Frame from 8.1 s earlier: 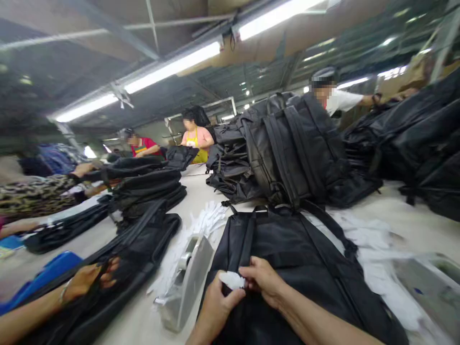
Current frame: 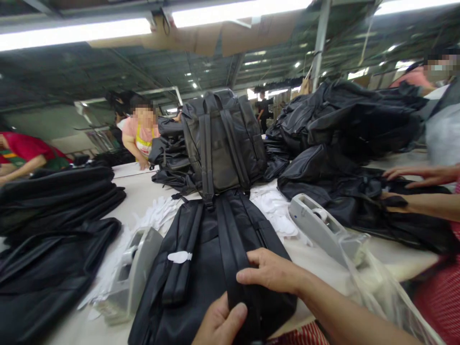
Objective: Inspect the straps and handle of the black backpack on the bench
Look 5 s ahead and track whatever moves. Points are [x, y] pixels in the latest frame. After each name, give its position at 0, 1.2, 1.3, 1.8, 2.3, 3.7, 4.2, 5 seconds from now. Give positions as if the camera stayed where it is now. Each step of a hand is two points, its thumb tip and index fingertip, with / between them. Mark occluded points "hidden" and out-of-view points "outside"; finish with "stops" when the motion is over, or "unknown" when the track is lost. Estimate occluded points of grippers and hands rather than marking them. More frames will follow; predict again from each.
black backpack: [216, 268] [218, 241] [221, 240] [222, 239] [222, 237] [226, 237] [224, 236] [223, 252]
left hand: [249, 307]/[258, 303] [208, 241]/[214, 238] [206, 245]/[211, 240] [197, 216]/[197, 206] [229, 237]/[236, 235] [189, 211]/[196, 206] [217, 223]/[221, 223] [204, 249]/[207, 253]
right hand: [238, 279]/[240, 285] [233, 224]/[232, 218] [234, 225]/[234, 218] [250, 228]/[241, 213] [241, 235]/[238, 243] [261, 253]/[264, 262] [269, 245]/[256, 238] [214, 197]/[214, 197]

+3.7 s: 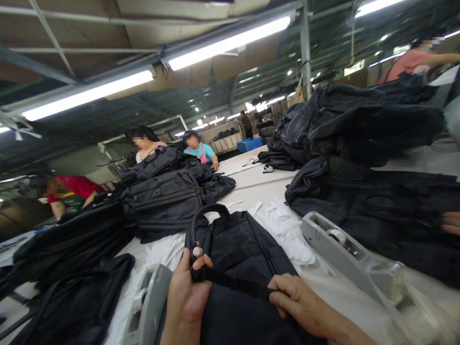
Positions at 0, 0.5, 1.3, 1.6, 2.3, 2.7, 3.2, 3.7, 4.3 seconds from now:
black backpack: [230, 280] [228, 278] [228, 297] [228, 298] [220, 291] [215, 294] [213, 299] [218, 292] [221, 291]
left hand: [191, 251]/[197, 246] [219, 262]/[224, 261] [209, 294]/[213, 297] [225, 303]/[227, 306] [236, 290]/[242, 284] [228, 303]/[235, 290] [233, 293]/[242, 294] [230, 297]/[241, 291] [241, 294]/[246, 294]
right hand: [271, 296]/[276, 308] [279, 287]/[264, 277] [215, 231]/[215, 232] [210, 226]/[211, 227] [240, 295]/[234, 293] [243, 306]/[238, 295] [236, 329]/[229, 318] [242, 323]/[239, 323] [239, 254]/[245, 260]

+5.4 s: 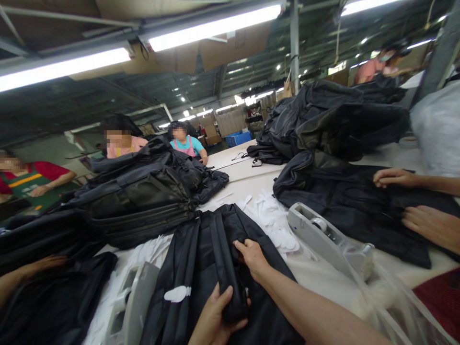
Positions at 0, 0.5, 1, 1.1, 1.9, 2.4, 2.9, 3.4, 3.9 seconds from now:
black backpack: [219, 278] [214, 279] [213, 278] [213, 280] [211, 282] [213, 281] [216, 290] [215, 294] [217, 284]
left hand: [233, 285]/[232, 281] [222, 284]/[226, 279] [220, 279]/[216, 276] [222, 279]/[222, 276] [209, 307]/[207, 296] outside/[190, 312] outside/[195, 327] outside/[198, 318] [221, 284]/[219, 276]
right hand: [235, 241]/[239, 249] [225, 267]/[221, 261] [223, 259]/[220, 256] [225, 260]/[222, 257] [227, 280]/[230, 262] [232, 281]/[234, 262] [235, 282]/[234, 270] [233, 282]/[233, 266] [229, 272]/[232, 251]

